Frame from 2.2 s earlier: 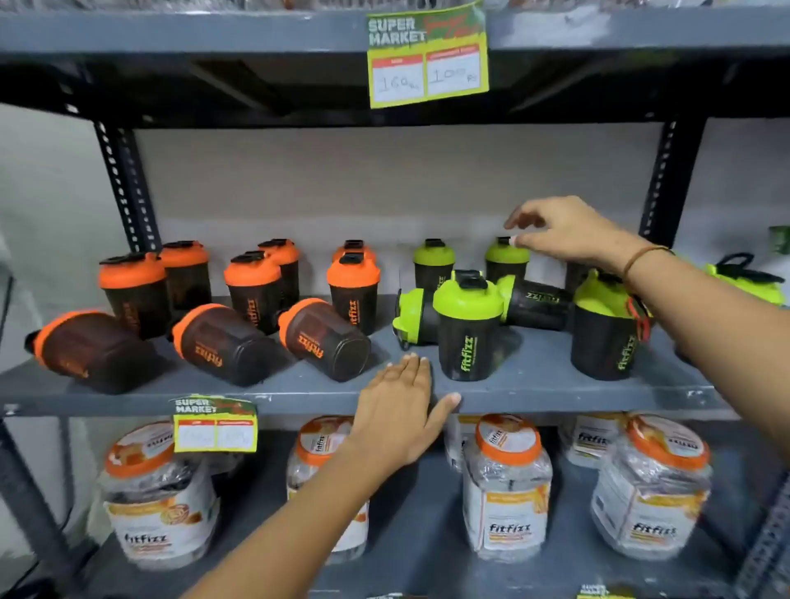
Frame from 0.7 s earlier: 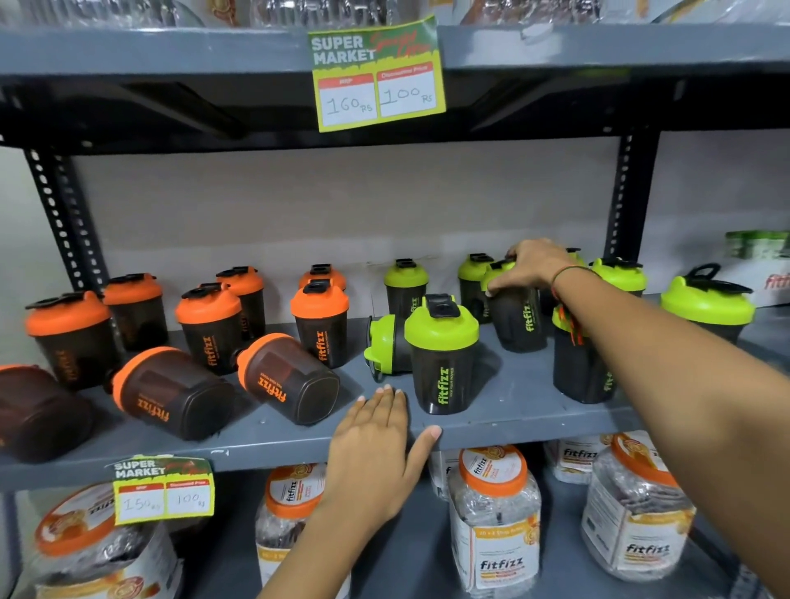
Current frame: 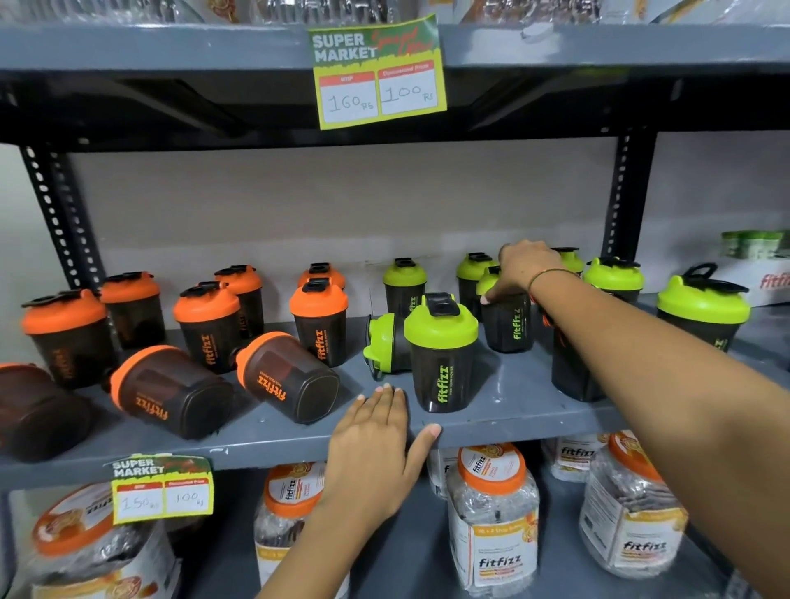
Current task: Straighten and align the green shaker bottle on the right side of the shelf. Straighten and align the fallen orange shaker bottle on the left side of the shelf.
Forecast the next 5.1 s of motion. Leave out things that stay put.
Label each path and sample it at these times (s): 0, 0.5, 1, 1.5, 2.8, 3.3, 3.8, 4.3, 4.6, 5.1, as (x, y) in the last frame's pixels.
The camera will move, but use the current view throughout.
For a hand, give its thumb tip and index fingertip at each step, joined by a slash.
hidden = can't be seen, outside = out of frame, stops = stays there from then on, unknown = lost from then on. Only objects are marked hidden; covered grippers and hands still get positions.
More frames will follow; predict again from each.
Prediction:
green-lidded shaker bottle: (389, 343) (389, 343) (389, 343) (389, 345) (420, 293) (419, 294) (417, 303) stops
left hand: (433, 426)/(398, 387) (435, 425)/(399, 385) (434, 427)/(398, 383) (432, 425)/(396, 395) (433, 425)/(397, 387) (433, 424)/(397, 388) (432, 424)/(397, 382) (392, 464)/(378, 421) (197, 494)/(197, 444) (113, 477)/(113, 431)
right hand: (478, 301)/(509, 268) (474, 289)/(512, 250) (374, 308)/(388, 292) (381, 355)/(384, 331) (412, 298)/(429, 280) (421, 302)/(428, 302) (417, 259)/(431, 257) (372, 236)/(379, 222) (284, 281)/(293, 266) (238, 368)/(270, 321)

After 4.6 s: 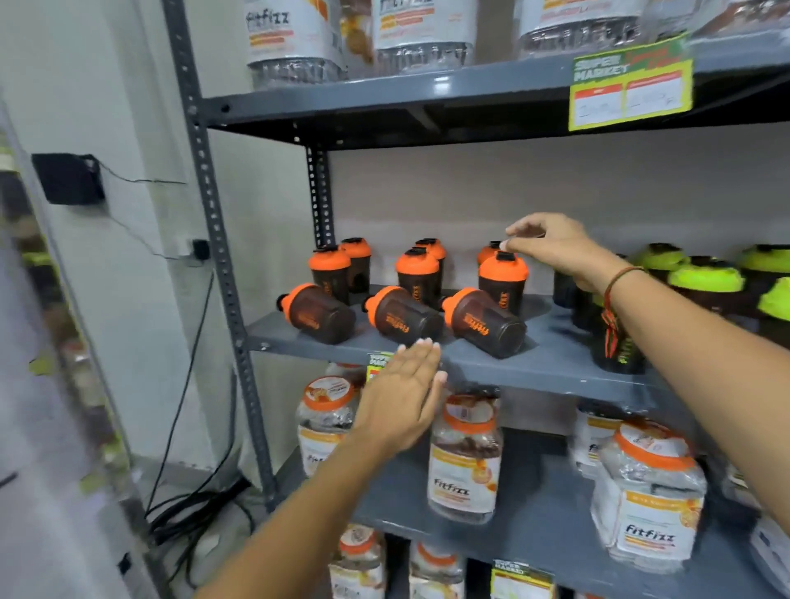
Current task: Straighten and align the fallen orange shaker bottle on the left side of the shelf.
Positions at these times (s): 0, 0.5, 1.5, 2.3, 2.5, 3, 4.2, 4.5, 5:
orange-lidded shaker bottle: (484, 322) (484, 325) (494, 293) (499, 309) stops
orange-lidded shaker bottle: (404, 316) (404, 316) (404, 316) (404, 316) (404, 316) (404, 317) (406, 303) stops
left hand: (441, 376)/(435, 348) (377, 361)/(371, 335) (375, 360)/(374, 339) (376, 361)/(375, 338) (373, 357)/(376, 334) (370, 358)/(375, 333) (372, 355)/(374, 330) (361, 373)/(368, 350) (276, 338)/(268, 315)
right hand: (502, 246)/(506, 236) (448, 309)/(464, 281) (488, 284)/(506, 260) (467, 253)/(500, 222) (413, 260)/(432, 230) (378, 327)/(410, 310) (389, 311)/(415, 286) (400, 276)/(434, 251) (317, 269)/(326, 246)

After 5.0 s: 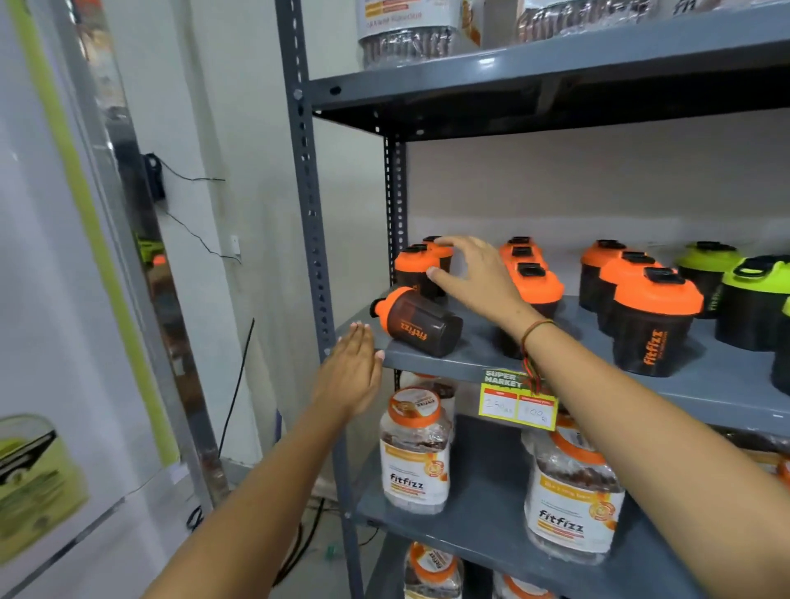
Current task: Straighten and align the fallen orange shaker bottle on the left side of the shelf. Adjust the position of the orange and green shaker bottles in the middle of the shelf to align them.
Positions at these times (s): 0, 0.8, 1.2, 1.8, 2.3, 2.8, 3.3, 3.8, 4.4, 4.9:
orange-lidded shaker bottle: (535, 296) (535, 296) (535, 296) (535, 296) (535, 296) (535, 296) (524, 310) (518, 313) stops
orange-lidded shaker bottle: (418, 321) (409, 307) (396, 287) (397, 300) (393, 300) (398, 298) stops
left hand: (379, 349)/(365, 322) (379, 355)/(365, 328) (378, 357)/(366, 328) (378, 356)/(367, 329) (400, 321)/(360, 280) (422, 322)/(370, 290) (425, 325)/(390, 312) (426, 327)/(391, 310) (454, 294)/(377, 262) (718, 366)/(623, 294)
right hand: (432, 273)/(437, 247) (386, 309)/(411, 297) (383, 288)/(412, 265) (382, 307)/(413, 281) (409, 261)/(449, 224) (495, 312)/(579, 273) (493, 332)/(540, 323) (485, 335)/(535, 319) (592, 313)/(630, 279) outside

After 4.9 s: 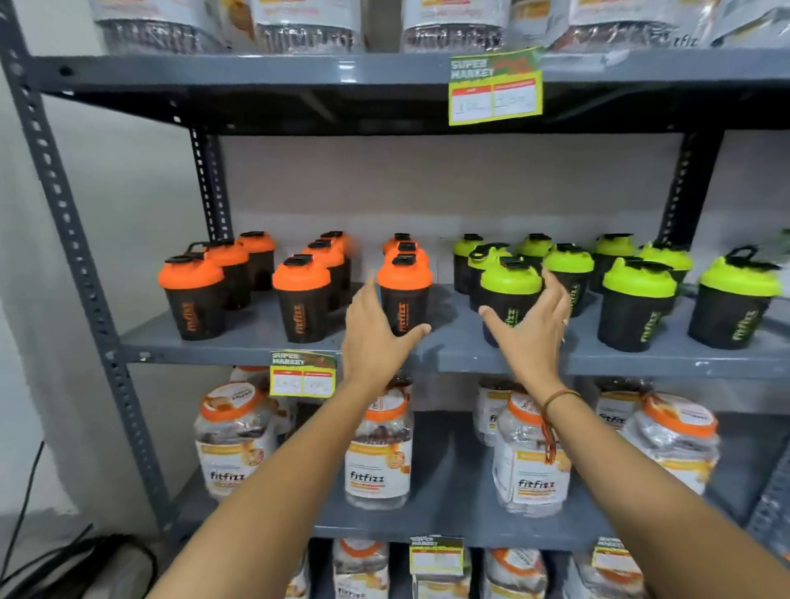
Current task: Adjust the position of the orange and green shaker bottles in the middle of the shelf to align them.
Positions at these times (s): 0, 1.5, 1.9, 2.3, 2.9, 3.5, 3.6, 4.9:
left hand: (428, 324)/(369, 273) (429, 323)/(368, 298) (483, 355)/(478, 326) (478, 349)/(464, 328) (482, 350)/(470, 328) stops
right hand: (485, 307)/(544, 274) (480, 331)/(520, 300) (530, 346)/(545, 303) (544, 336)/(541, 305) (495, 235)/(499, 226) (484, 257)/(485, 252) (487, 258)/(481, 250) (558, 262)/(554, 245)

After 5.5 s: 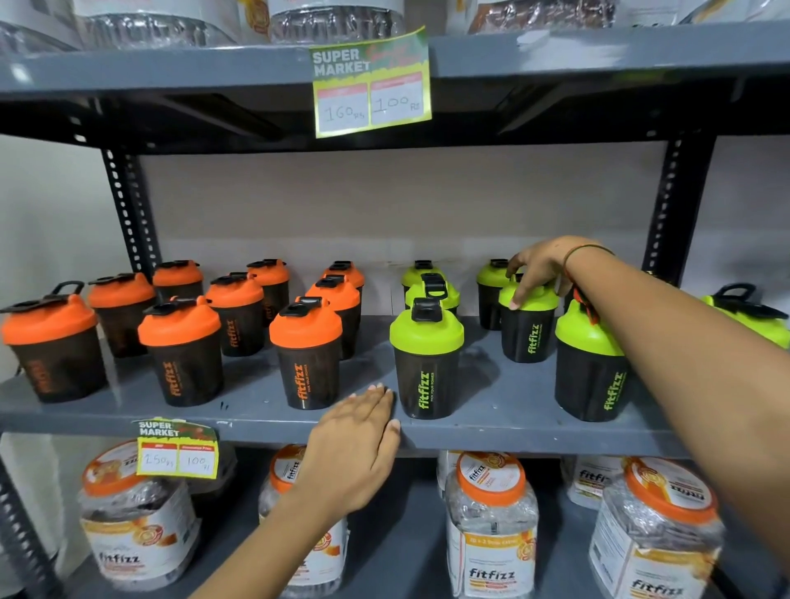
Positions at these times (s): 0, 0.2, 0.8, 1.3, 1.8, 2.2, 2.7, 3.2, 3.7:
green-lidded shaker bottle: (592, 361) (592, 361) (592, 361) (592, 361) (594, 361) (565, 367) (566, 369) (575, 370) (559, 357)
green-lidded shaker bottle: (747, 315) (747, 315) (747, 315) (747, 315) (747, 315) (747, 315) (747, 315) (747, 315) (721, 353)
left hand: (396, 419)/(392, 387) (395, 420)/(391, 387) (393, 419)/(389, 388) (393, 425)/(386, 398) (393, 420)/(387, 394) (393, 418)/(389, 392) (381, 406)/(385, 383) (580, 423)/(535, 364) (604, 406)/(530, 378)
right hand: (513, 307)/(512, 273) (513, 307)/(513, 273) (508, 226)/(522, 211) (637, 285)/(657, 280) (556, 394)/(612, 368) (528, 398)/(579, 383) (535, 402)/(604, 349) (691, 354)/outside (686, 388)/(744, 378)

